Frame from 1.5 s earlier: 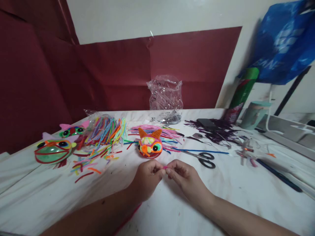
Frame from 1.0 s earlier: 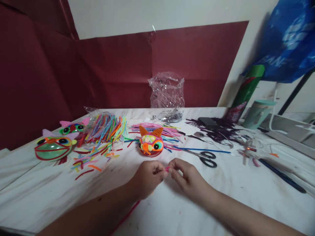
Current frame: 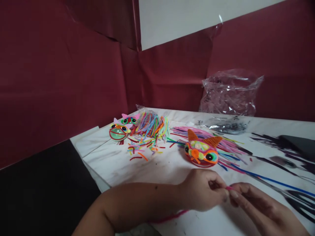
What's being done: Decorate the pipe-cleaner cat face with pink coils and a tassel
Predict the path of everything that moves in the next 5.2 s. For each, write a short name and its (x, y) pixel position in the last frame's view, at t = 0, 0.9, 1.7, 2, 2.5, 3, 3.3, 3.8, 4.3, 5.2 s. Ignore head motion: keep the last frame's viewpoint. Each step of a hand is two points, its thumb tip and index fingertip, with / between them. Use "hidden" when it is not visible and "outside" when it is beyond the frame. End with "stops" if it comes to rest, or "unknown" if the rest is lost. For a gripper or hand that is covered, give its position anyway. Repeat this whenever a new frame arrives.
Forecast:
pink pipe cleaner: (228, 189) (227, 181) (229, 185) (228, 181) (226, 188) (230, 183) (231, 183) (227, 193) (230, 184) (231, 194)
left hand: (229, 194)/(231, 196) (224, 181)/(222, 187) (226, 186)/(225, 190) (227, 183)/(223, 186) (220, 190)/(221, 193) (231, 187)/(227, 190) (232, 189)/(230, 192) (223, 195)/(220, 198) (231, 189)/(228, 192) (224, 193)/(224, 199)
right hand: (232, 195)/(231, 200) (229, 181)/(229, 188) (231, 186)/(231, 193) (231, 182)/(229, 187) (233, 191)/(233, 198) (232, 187)/(228, 188) (234, 185)/(230, 190) (233, 193)/(233, 200) (233, 187)/(232, 193) (238, 196)/(238, 203)

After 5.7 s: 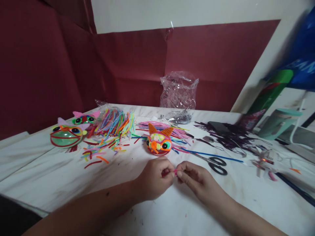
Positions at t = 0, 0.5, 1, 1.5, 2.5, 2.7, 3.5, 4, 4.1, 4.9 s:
pink pipe cleaner: (175, 172) (176, 170) (174, 176) (177, 171) (152, 142) (153, 141) (166, 156) (170, 161) (170, 162) (170, 159)
left hand: (171, 174)/(171, 179) (173, 172)/(174, 178) (171, 176)/(169, 182) (174, 176)/(176, 179) (155, 142)/(154, 145) (154, 142)/(153, 144) (170, 159)/(166, 163) (168, 164)/(167, 168) (167, 164)/(166, 169) (171, 162)/(168, 166)
right hand: (176, 173)/(177, 179) (177, 169)/(177, 177) (179, 175)/(178, 182) (177, 175)/(178, 180) (155, 191)/(153, 198) (169, 172)/(168, 176) (166, 160)/(165, 162) (172, 158)/(173, 165) (171, 162)/(173, 167) (171, 163)/(170, 165)

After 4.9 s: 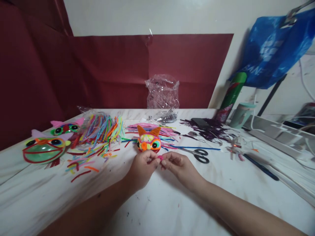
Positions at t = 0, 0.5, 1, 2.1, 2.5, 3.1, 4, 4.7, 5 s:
pink pipe cleaner: (160, 157) (161, 162) (163, 162) (157, 168) (162, 164) (163, 167) (163, 165) (163, 162) (163, 165)
left hand: (161, 159)/(159, 164) (161, 165)/(159, 168) (166, 166)/(162, 168) (161, 161)/(162, 168) (163, 168)/(160, 169) (164, 171)/(162, 173) (159, 167)/(160, 172) stops
right hand: (161, 160)/(161, 162) (164, 161)/(165, 167) (167, 164)/(167, 169) (165, 162)/(166, 168) (164, 164)/(167, 169) (167, 168)/(168, 173) (166, 166)/(165, 170) (164, 162)/(165, 168) (167, 167)/(165, 171)

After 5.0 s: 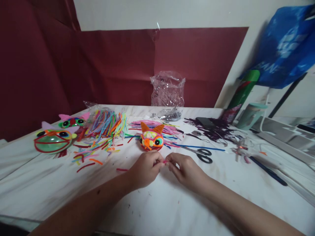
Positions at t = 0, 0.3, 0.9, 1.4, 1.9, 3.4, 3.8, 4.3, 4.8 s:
pink pipe cleaner: (165, 162) (163, 155) (164, 160) (164, 166) (163, 158) (163, 156) (164, 160) (164, 162) (164, 159)
left hand: (162, 164)/(162, 168) (162, 157)/(161, 161) (163, 162)/(162, 166) (160, 168)/(162, 171) (163, 160)/(162, 165) (162, 160)/(161, 165) (160, 163)/(160, 167) stops
right hand: (169, 164)/(167, 167) (164, 159)/(163, 159) (166, 160)/(167, 167) (168, 166)/(167, 171) (163, 160)/(164, 164) (164, 158)/(164, 161) (164, 160)/(167, 167) (164, 163)/(167, 169) (164, 159)/(166, 166)

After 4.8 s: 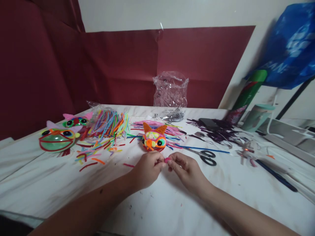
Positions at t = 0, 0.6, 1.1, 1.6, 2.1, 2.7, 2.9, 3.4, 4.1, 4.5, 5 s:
right hand: (167, 160)/(168, 167) (172, 168)/(168, 170) (167, 159)/(167, 163) (171, 162)/(170, 168) (167, 161)/(166, 161) (170, 164)/(170, 170) (169, 165)/(169, 170) (169, 160)/(169, 165) (168, 162)/(167, 166) (170, 158)/(169, 165) (170, 160)/(171, 168)

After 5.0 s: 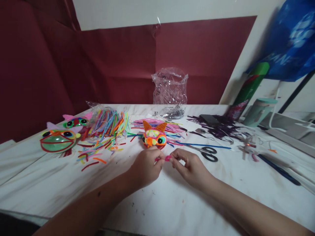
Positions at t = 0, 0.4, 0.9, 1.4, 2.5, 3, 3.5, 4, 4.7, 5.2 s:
right hand: (171, 158)/(172, 165) (173, 163)/(171, 167) (169, 156)/(168, 159) (171, 158)/(172, 165) (172, 159)/(173, 165) (169, 160)/(169, 163) (170, 155)/(172, 162) (171, 162)/(171, 168) (170, 155)/(172, 162) (169, 160)/(170, 164)

